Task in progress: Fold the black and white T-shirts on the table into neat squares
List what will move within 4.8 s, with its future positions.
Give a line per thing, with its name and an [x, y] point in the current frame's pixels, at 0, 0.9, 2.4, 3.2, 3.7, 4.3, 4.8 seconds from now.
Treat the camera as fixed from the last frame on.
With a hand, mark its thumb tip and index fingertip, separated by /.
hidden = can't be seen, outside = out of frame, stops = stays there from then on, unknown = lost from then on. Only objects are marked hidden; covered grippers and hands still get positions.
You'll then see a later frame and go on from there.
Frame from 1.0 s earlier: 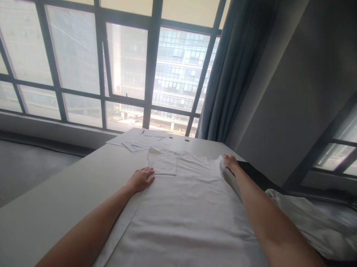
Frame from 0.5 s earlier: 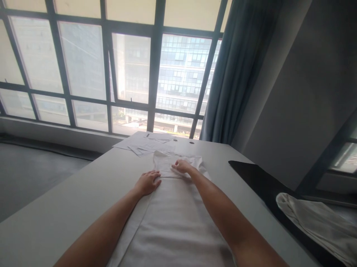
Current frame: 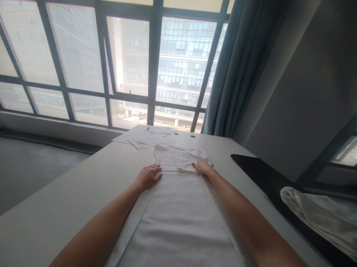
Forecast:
white T-shirt: [177, 204] [180, 202] [196, 193] [206, 196] [209, 199] [211, 202] [212, 207]
left hand: [161, 175]/[163, 170] [162, 172]/[162, 168] [151, 211]/[148, 204] [183, 219]/[184, 208] [205, 254]/[204, 217] [203, 265]/[186, 262] [181, 225]/[180, 210]
right hand: [192, 163]/[196, 161] [178, 166]/[182, 160] [227, 206]/[226, 201] [215, 218]/[212, 211] [210, 227]/[204, 216] [213, 225]/[217, 228] [195, 232]/[197, 232]

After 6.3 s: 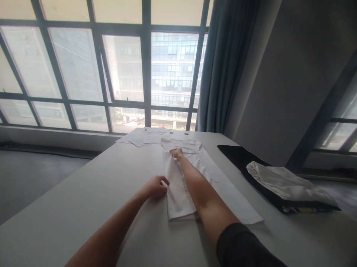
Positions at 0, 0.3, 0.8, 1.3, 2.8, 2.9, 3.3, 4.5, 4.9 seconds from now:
white T-shirt: [187, 174] [185, 177] [190, 176] [190, 176] [193, 178] [193, 178] [200, 181] [188, 181] [187, 180]
left hand: [164, 191]/[169, 187] [165, 191]/[169, 191] [180, 213]/[183, 191] [180, 223]/[184, 195] [174, 207]/[175, 200] [177, 202]/[176, 198] [165, 193]/[166, 192] [160, 159]/[161, 157] [166, 173]/[165, 167]

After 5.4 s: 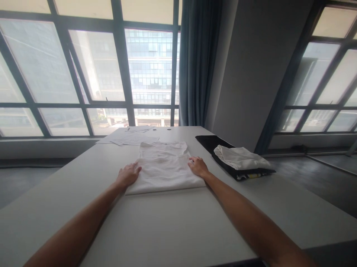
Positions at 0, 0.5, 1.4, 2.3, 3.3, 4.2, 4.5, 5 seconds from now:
white T-shirt: [165, 169] [165, 168] [165, 167] [164, 167] [166, 166] [166, 159] [165, 160] [167, 169]
left hand: [140, 168]/[138, 163] [143, 163]/[143, 155] [141, 168]/[141, 160] [148, 171]/[143, 162] [140, 172]/[141, 172] [134, 145]/[135, 152] [134, 146]/[136, 152] [161, 170]/[161, 165]
right hand: [189, 163]/[189, 160] [192, 163]/[189, 162] [194, 161]/[191, 162] [181, 165]/[185, 158] [196, 174]/[191, 170] [193, 140]/[193, 144] [188, 142]/[189, 144] [166, 165]/[168, 159]

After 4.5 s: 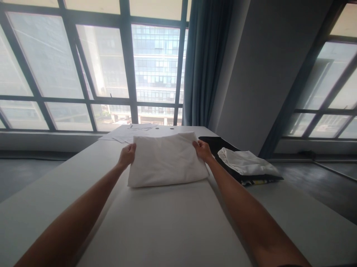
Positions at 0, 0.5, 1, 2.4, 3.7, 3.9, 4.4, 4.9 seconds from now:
white T-shirt: [167, 160] [169, 169] stops
left hand: [136, 144]/[138, 150] [163, 170]/[162, 164] [156, 168]/[148, 161] [148, 167]/[145, 163] [142, 165]/[141, 162] stops
right hand: [192, 142]/[193, 145] [168, 165]/[170, 159] [186, 162]/[191, 157] [191, 161]/[197, 160] [193, 157]/[194, 157] [192, 156]/[194, 157] [191, 155]/[194, 153] [190, 157]/[190, 157]

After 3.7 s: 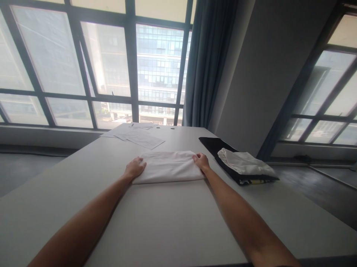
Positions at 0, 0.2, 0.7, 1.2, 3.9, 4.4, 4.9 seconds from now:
white T-shirt: [169, 167] [170, 167] [170, 165] [169, 167] hidden [214, 144] [215, 140]

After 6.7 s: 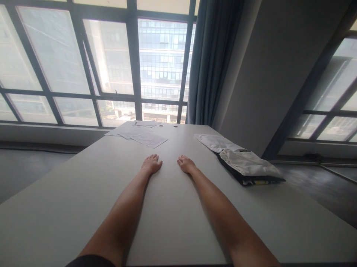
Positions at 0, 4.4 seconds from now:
off-white crumpled T-shirt: [250, 165] [157, 160]
left hand: [162, 161]/[159, 156] [141, 172]/[139, 158]

